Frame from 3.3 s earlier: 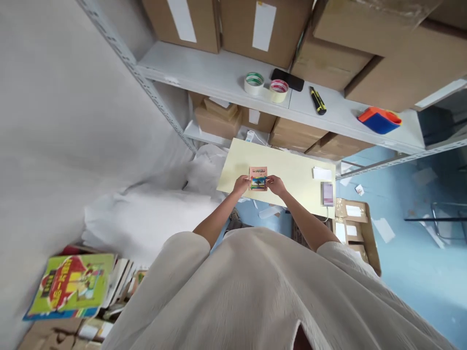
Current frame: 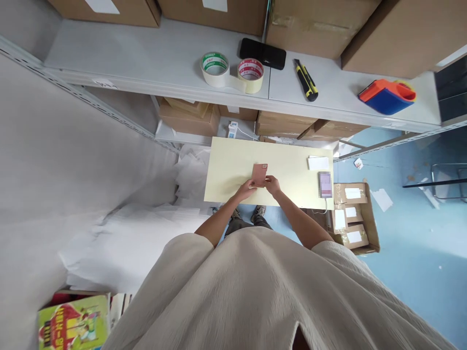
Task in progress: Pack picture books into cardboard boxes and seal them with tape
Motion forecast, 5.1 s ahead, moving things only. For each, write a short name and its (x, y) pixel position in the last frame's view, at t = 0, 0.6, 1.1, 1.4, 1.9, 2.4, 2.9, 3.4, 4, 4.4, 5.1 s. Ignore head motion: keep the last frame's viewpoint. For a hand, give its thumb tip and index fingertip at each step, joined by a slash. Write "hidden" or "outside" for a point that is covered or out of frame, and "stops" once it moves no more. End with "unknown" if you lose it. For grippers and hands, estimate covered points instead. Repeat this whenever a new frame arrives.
small pink picture book: (259, 175) (247, 175) (246, 172) (237, 165) (223, 153) stops
left hand: (257, 189)/(258, 180) (242, 180)/(240, 175) (241, 197)/(245, 184) (235, 192)/(237, 175) (224, 185)/(223, 165) (226, 185)/(224, 164) (226, 186)/(219, 166) (223, 200)/(218, 183) (233, 221)/(222, 208) (220, 242)/(206, 231) (187, 258)/(174, 250)
right hand: (261, 182)/(263, 178) (252, 184)/(253, 184) (256, 196)/(249, 184) (248, 190)/(241, 176) (234, 179)/(228, 165) (235, 178)/(228, 164) (240, 187)/(237, 172) (254, 196)/(250, 185) (259, 206)/(252, 197) (242, 218)/(233, 210) (205, 232)/(198, 225)

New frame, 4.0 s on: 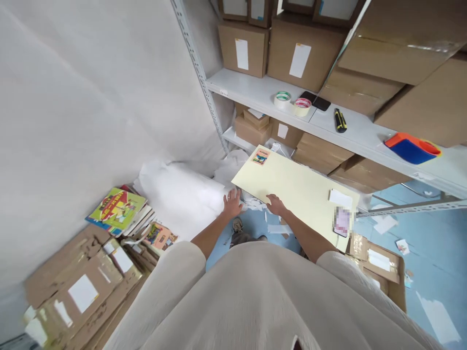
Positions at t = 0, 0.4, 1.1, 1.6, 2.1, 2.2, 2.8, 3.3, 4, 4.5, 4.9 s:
thin white foam sheet: hidden hidden (191, 201) (191, 201) (191, 202) (192, 203) (202, 197) (234, 183) (272, 186) (280, 188) (280, 191)
left hand: (242, 203)/(240, 189) (225, 212)/(220, 199) (196, 211)/(192, 201) (191, 211)/(191, 201) (191, 213)/(192, 204) (191, 212)/(192, 204) (195, 204)/(196, 195) (230, 194)/(232, 185) (266, 197)/(270, 189) (268, 199)/(273, 192) (264, 195)/(270, 188)
right hand: (268, 204)/(266, 196) (250, 204)/(246, 197) (219, 200)/(216, 194) (208, 196)/(207, 192) (205, 193)/(204, 191) (205, 192)/(204, 191) (221, 187)/(218, 185) (256, 189)/(253, 185) (293, 200)/(289, 195) (299, 199)/(296, 194) (308, 196)/(306, 192)

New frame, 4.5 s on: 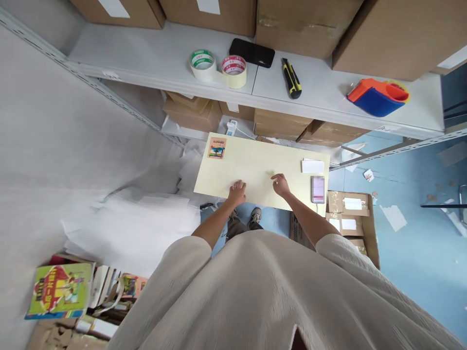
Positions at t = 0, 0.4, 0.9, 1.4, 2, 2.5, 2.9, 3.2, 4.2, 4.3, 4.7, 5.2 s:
orange and blue tape dispenser: (377, 96) (377, 96) (377, 96) (373, 100) (356, 117) (288, 168) (291, 162) stops
left hand: (243, 196)/(246, 185) (238, 193)/(242, 181) (237, 188)/(242, 180) (246, 188)/(250, 180) (252, 192)/(255, 183) (246, 193)/(250, 185) (243, 192)/(248, 185) (239, 185)/(243, 179) (211, 158)/(208, 155) (211, 158)/(208, 155) (212, 159)/(208, 155) (219, 162)/(217, 161)
right hand: (275, 184)/(270, 180) (282, 180)/(279, 176) (296, 165)/(295, 160) (375, 110)/(386, 95) (352, 137)/(356, 126) (287, 175)/(287, 171) (288, 167)/(288, 162) (279, 170)/(280, 165) (252, 186)/(252, 177) stops

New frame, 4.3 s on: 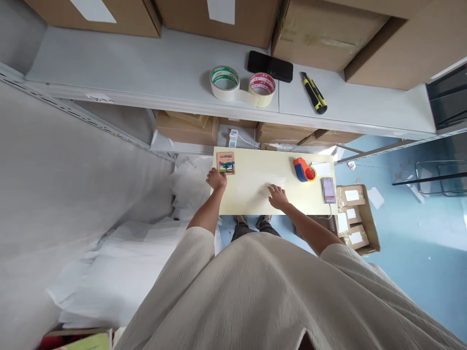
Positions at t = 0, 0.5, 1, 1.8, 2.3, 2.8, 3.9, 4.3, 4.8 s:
small pink picture book: (226, 163) (228, 164) (238, 167) (260, 187) (261, 187) (261, 188) (261, 186) (252, 184) (246, 188)
thin white foam sheet: (261, 190) (261, 190) (261, 190) (265, 190) (265, 190) (262, 187) (259, 184) (249, 182) (246, 187)
left hand: (222, 174)/(216, 171) (223, 175)/(217, 170) (232, 177)/(230, 177) (256, 198)/(252, 198) (257, 201)/(258, 190) (256, 202)/(258, 191) (266, 197)/(263, 191) (254, 192)/(251, 191) (239, 191)/(240, 189)
right hand: (270, 197)/(266, 187) (269, 200)/(266, 188) (270, 197)/(266, 189) (279, 196)/(279, 190) (279, 194)/(279, 191) (269, 192)/(268, 185) (266, 186)/(266, 188) (255, 183)/(255, 187) unknown

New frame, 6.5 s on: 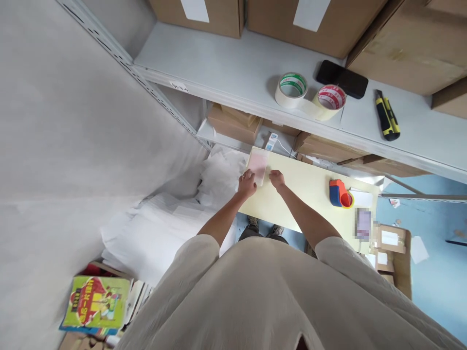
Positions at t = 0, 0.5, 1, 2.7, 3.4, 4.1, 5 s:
small cardboard box with white labels: hidden outside outside (146, 333) (127, 349) (155, 303) (280, 221)
left hand: (255, 185)/(257, 175) (258, 203)/(256, 193) (253, 246)/(249, 234) outside outside outside (259, 241)/(259, 239)

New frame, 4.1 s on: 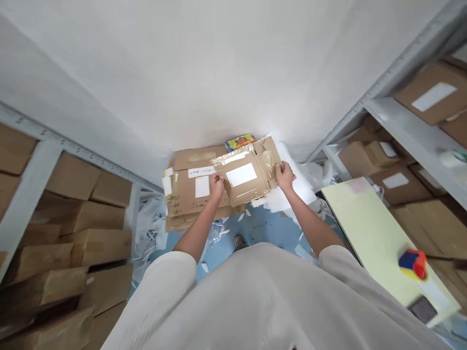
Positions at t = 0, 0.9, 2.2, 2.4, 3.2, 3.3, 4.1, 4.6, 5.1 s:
small cardboard box with white labels: (247, 173) (348, 220) (386, 217) (389, 223) (387, 223) (387, 224) (384, 223) (383, 224) (379, 232)
left hand: (223, 178)/(222, 177) (346, 203)/(347, 202) (386, 194)/(379, 194) (386, 203)/(379, 201) (387, 210)/(383, 208) (389, 209)/(384, 207) (386, 208)/(392, 201) (384, 210)/(389, 207) (377, 216)/(385, 214)
right hand: (278, 166)/(281, 162) (388, 246)/(386, 245) (437, 247)/(414, 241) (438, 244)/(418, 238) (428, 238)/(415, 241) (432, 239)/(415, 240) (412, 235)/(415, 237) (410, 236)/(413, 237) unknown

